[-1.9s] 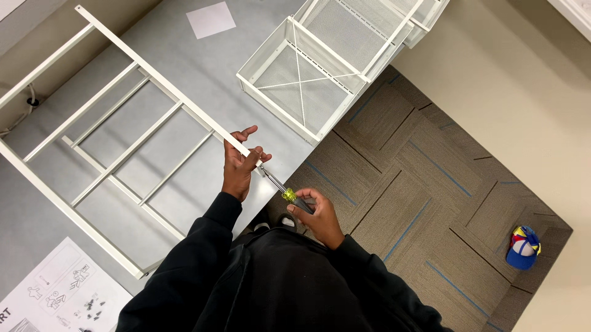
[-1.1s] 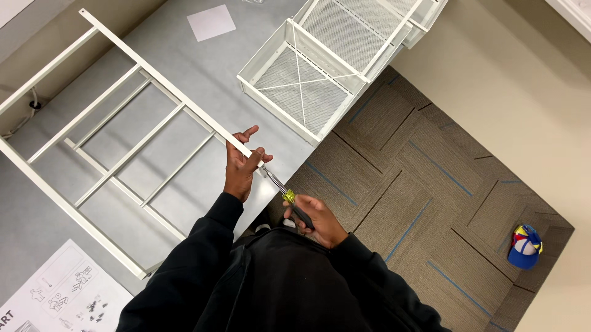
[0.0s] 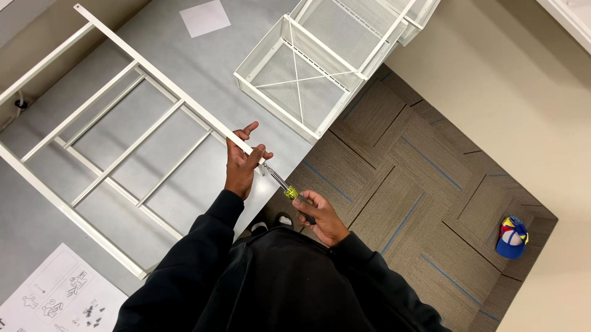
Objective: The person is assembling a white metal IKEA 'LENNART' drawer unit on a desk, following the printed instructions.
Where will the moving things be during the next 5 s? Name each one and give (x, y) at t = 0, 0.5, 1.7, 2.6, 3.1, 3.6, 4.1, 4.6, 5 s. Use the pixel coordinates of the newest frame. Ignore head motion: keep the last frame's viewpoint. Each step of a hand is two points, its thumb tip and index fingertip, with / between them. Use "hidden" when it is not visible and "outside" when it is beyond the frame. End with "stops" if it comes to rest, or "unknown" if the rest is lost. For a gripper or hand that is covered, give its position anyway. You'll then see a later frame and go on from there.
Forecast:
screwdriver with yellow and black handle: (291, 193) (291, 192) (291, 190) (291, 187) (293, 185) (292, 188) (291, 187) (288, 188) (291, 181)
right hand: (295, 200)/(299, 201) (300, 193)/(298, 201) (302, 192)/(298, 204) (299, 192)/(302, 195) (293, 197)/(305, 187) (286, 203)/(305, 191) (303, 186)/(303, 201) (300, 184)/(288, 197) (293, 194)/(299, 179)

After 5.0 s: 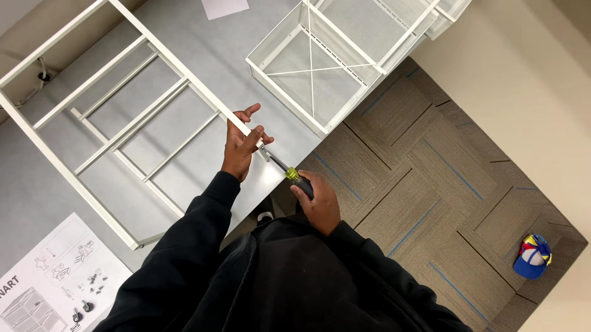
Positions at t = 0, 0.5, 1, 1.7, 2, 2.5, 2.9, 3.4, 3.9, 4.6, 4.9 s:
right hand: (292, 187)/(300, 172) (293, 186)/(299, 173) (294, 185)/(301, 173) (299, 183)/(288, 187) (287, 196)/(298, 181) (303, 181)/(290, 183) (302, 177)/(283, 190) (301, 181)/(286, 185) (296, 185)/(288, 186) (299, 180)/(286, 186) (294, 189)/(289, 185)

